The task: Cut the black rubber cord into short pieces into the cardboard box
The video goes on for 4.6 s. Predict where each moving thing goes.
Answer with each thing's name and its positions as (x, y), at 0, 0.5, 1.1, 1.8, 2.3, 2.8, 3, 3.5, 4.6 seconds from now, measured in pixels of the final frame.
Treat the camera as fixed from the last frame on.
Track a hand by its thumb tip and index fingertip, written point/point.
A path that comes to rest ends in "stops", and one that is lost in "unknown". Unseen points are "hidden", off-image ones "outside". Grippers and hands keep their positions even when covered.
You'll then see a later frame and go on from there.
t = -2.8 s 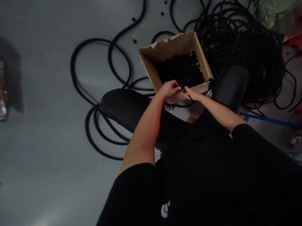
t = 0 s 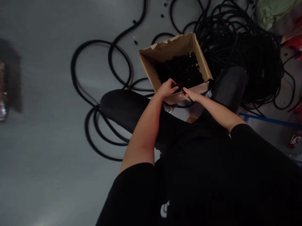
orange-handled scissors: (184, 93) (185, 89) (184, 89) (185, 87) (187, 85) (185, 90) (184, 92) (188, 82) (187, 84)
black rubber cord: (176, 87) (177, 84) (178, 87) (178, 85) (177, 83) (176, 84) (173, 79) (173, 77) (173, 82)
left hand: (178, 90)/(177, 85) (179, 88)/(177, 85) (179, 86)/(176, 90) (179, 83)/(177, 86) (176, 86)/(177, 84) (173, 81)/(175, 82) (171, 78)/(172, 78) (173, 81)/(173, 78) (171, 85)/(173, 85)
right hand: (180, 95)/(182, 93) (182, 92)/(185, 91) (182, 92)/(185, 91) (182, 90)/(185, 89) (182, 89)/(186, 88) (181, 93)/(183, 90) (180, 94)/(182, 92) (182, 84)/(184, 83) (178, 87)/(185, 86)

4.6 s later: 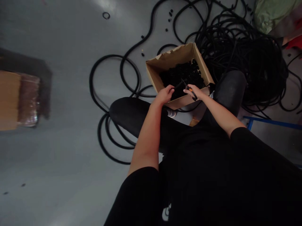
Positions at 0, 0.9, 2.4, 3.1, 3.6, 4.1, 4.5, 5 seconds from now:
black rubber cord: (176, 88) (177, 91) (179, 91) (179, 91) (180, 91) (179, 91) (177, 89) (181, 93)
left hand: (173, 90)/(175, 91) (174, 93)/(177, 93) (177, 93)/(178, 92) (178, 93)/(179, 93) (178, 93)/(179, 93) (178, 93)/(179, 93) (175, 91)/(177, 91) (179, 94)/(181, 95)

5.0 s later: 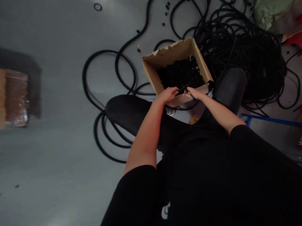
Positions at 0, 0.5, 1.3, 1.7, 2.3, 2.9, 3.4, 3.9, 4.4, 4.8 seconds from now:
left hand: (177, 92)/(180, 93) (173, 88)/(176, 87) (176, 86)/(176, 88) (180, 88)/(181, 90) (180, 85)/(180, 89) (180, 91)/(181, 94) (178, 88)/(178, 91) (179, 91)/(176, 88) (182, 92)/(176, 87) (182, 89)/(177, 86)
right hand: (184, 95)/(186, 93) (184, 93)/(187, 92) (183, 96)/(184, 93) (180, 96)/(181, 92) (181, 94)/(182, 93) (182, 98)/(184, 95) (181, 95)/(185, 93) (180, 98)/(183, 95) (177, 95)/(183, 94) (181, 96)/(183, 94)

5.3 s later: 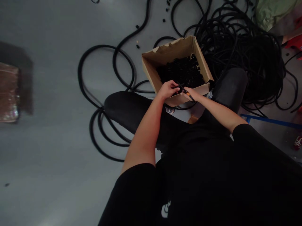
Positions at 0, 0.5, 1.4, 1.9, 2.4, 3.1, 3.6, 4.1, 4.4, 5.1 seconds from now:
left hand: (181, 91)/(176, 87) (184, 90)/(178, 88) (179, 87)/(175, 82) (185, 90)/(176, 86) (181, 89)/(179, 85) (183, 87)/(177, 87) (181, 81)/(176, 88) (183, 87)/(177, 92) (180, 86)/(175, 85) (184, 89)/(177, 87)

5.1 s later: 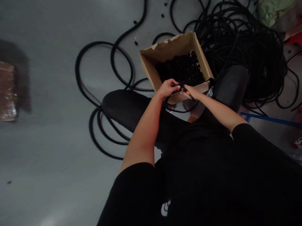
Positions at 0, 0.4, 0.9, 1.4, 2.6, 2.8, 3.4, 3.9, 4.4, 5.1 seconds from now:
left hand: (183, 87)/(177, 85) (181, 85)/(176, 83) (182, 86)/(179, 89) (182, 81)/(177, 86) (181, 83)/(177, 82) (181, 85)/(176, 81) (186, 87)/(178, 82) (184, 84)/(177, 84) (183, 83)/(176, 86) (182, 85)/(178, 86)

